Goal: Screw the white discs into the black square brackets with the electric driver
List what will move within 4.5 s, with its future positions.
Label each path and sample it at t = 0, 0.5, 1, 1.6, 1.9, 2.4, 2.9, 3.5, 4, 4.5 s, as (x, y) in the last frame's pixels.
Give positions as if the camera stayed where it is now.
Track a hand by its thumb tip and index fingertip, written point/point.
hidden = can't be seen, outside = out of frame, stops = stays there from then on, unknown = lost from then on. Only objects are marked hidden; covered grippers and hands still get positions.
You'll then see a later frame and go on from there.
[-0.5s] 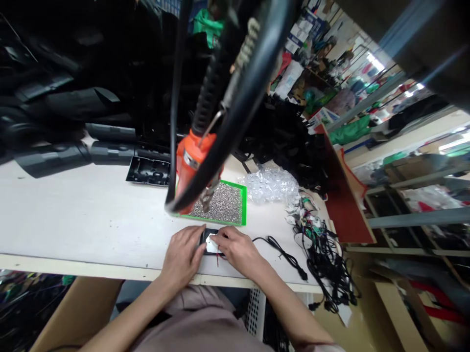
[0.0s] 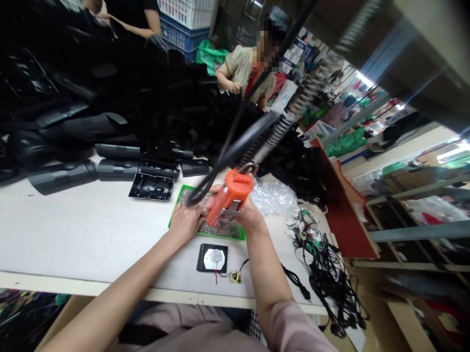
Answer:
orange electric screwdriver: (232, 196) (263, 203) (272, 230) (278, 235) (283, 234) (284, 236) (288, 243) (301, 249) (270, 248) (259, 251)
black square bracket: (212, 258) (212, 258) (210, 253) (211, 255) (213, 256) (215, 257) (216, 259) (218, 258) (225, 255) (223, 253)
white LED disc with circuit board and cord: (214, 258) (214, 258) (212, 253) (213, 254) (214, 255) (217, 257) (219, 259) (219, 259) (225, 256) (224, 254)
left hand: (203, 214)/(204, 216) (207, 209)/(203, 213) (206, 238)/(204, 240) (210, 240)/(208, 238) (211, 243)/(213, 242) (212, 244)/(210, 247) (213, 248)/(210, 253) (216, 256)/(218, 238) (218, 257)/(222, 248) (217, 255)/(221, 250)
right hand: (229, 201)/(206, 189) (247, 214)/(229, 193) (258, 237)/(236, 200) (263, 241)/(241, 209) (273, 242)/(248, 212) (274, 249)/(247, 216) (277, 259)/(252, 223) (290, 268)/(264, 228) (259, 259)/(246, 229) (237, 250)/(232, 245)

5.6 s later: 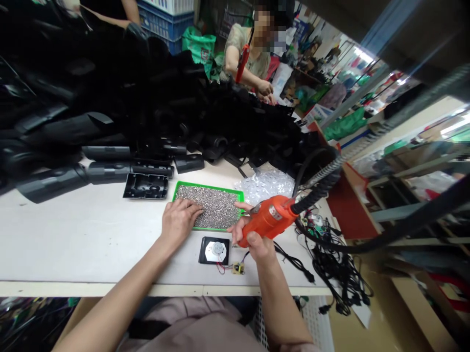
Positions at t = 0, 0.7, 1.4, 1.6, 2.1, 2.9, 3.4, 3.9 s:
orange electric screwdriver: (268, 219) (260, 233) (270, 232) (251, 231) (244, 238) (250, 228) (279, 253) (282, 254)
black square bracket: (214, 250) (206, 255) (202, 253) (202, 253) (202, 253) (210, 255) stops
white LED disc with circuit board and cord: (215, 251) (207, 257) (205, 255) (205, 255) (205, 255) (212, 256) stops
left hand: (201, 210)/(202, 207) (203, 245)/(201, 250) (194, 227)/(198, 217) (196, 208)/(195, 203) (195, 202)/(198, 199) (206, 263)/(212, 260) (211, 261)/(212, 262) (215, 266)/(219, 255)
right hand: (246, 234)/(236, 207) (245, 253)/(223, 219) (254, 252)/(232, 219) (233, 249)/(221, 219) (222, 254)/(212, 226) (233, 247)/(216, 225) (260, 269)/(237, 234) (269, 275)/(243, 236)

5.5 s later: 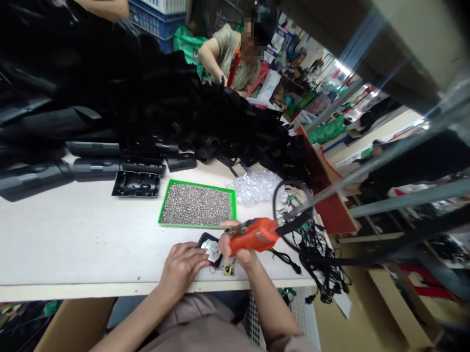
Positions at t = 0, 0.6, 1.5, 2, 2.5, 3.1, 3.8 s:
orange electric screwdriver: (253, 237) (270, 251) (244, 228) hidden hidden (258, 177) (258, 177)
black square bracket: (210, 249) (204, 250) (206, 250) (204, 247) (202, 244) (209, 252) (213, 251)
white LED disc with circuit board and cord: (211, 250) (204, 251) (206, 252) (204, 250) (207, 252) (211, 253) (248, 240)
left hand: (206, 259)/(208, 256) (206, 263)/(200, 266) (200, 259)/(206, 256) (198, 260)/(206, 256) (196, 259)/(204, 257) (205, 262)/(205, 239) (216, 256)/(217, 233)
right hand: (249, 255)/(228, 224) (253, 273)/(229, 238) (222, 243)/(211, 223) unknown

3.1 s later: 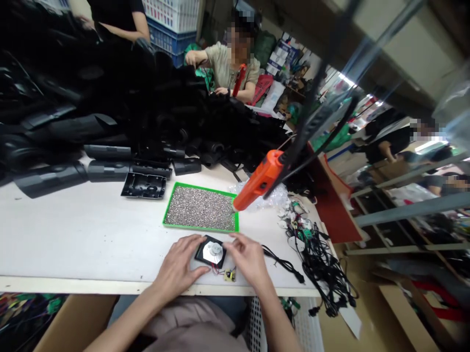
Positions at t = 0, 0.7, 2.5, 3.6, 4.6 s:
white LED disc with circuit board and cord: (213, 252) (246, 242) hidden hidden hidden
clear plastic lens: hidden hidden hidden (276, 193) (264, 196)
left hand: (207, 264)/(208, 241) (218, 258)/(219, 235) unknown
right hand: (225, 241)/(229, 230) (247, 238)/(243, 233) (132, 337)/(117, 311) (279, 188)/(270, 186) (269, 198)/(265, 196)

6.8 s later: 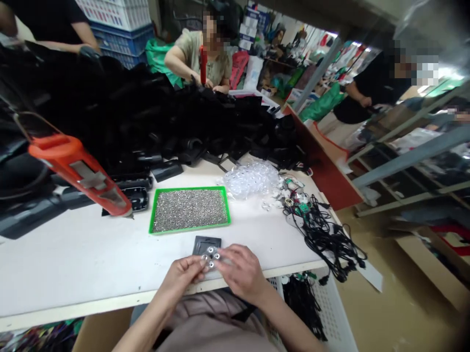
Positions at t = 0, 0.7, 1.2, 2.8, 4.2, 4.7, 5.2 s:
black square bracket: (207, 249) (207, 249) (207, 250) (219, 240) stops
clear plastic lens: (211, 257) (209, 248) (207, 252) hidden (209, 245) stops
left hand: (207, 262)/(209, 265) (199, 262)/(205, 235) (199, 261)/(204, 238) unknown
right hand: (223, 266)/(212, 261) (206, 257)/(211, 240) (206, 251)/(201, 247) (307, 228)/(305, 224) (321, 202)/(314, 204) (318, 189)/(314, 190) (275, 263)/(274, 264)

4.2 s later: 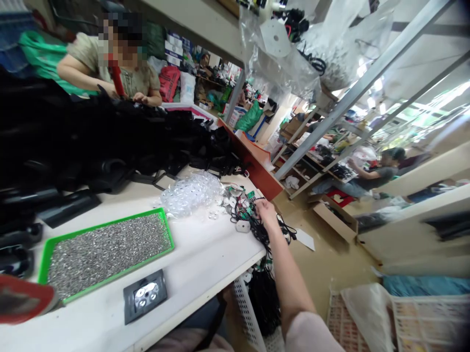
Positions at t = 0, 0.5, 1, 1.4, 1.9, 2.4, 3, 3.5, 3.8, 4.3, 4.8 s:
white LED disc with yellow board and cord: hidden hidden (222, 254) (224, 249) (222, 242) (222, 242) (222, 242) (222, 242) (222, 244) (242, 237) (232, 230)
white LED disc with red wires: hidden hidden hidden (219, 232) (231, 220) (227, 222) (227, 222) (227, 222) (227, 222) (225, 232) (223, 242)
white LED disc with green board: hidden hidden hidden hidden (243, 201) (229, 207) (227, 211) (238, 204) (234, 204) (227, 217) (227, 217)
right hand: (255, 202)/(252, 205) (246, 193)/(245, 194) (228, 274)/(228, 275) (238, 259)/(236, 261) (220, 233)/(228, 236) (225, 220)/(227, 223) (231, 216)/(231, 214) (231, 227)/(231, 233) (218, 242)/(219, 241) (242, 234)/(236, 231) (244, 244)/(241, 241)

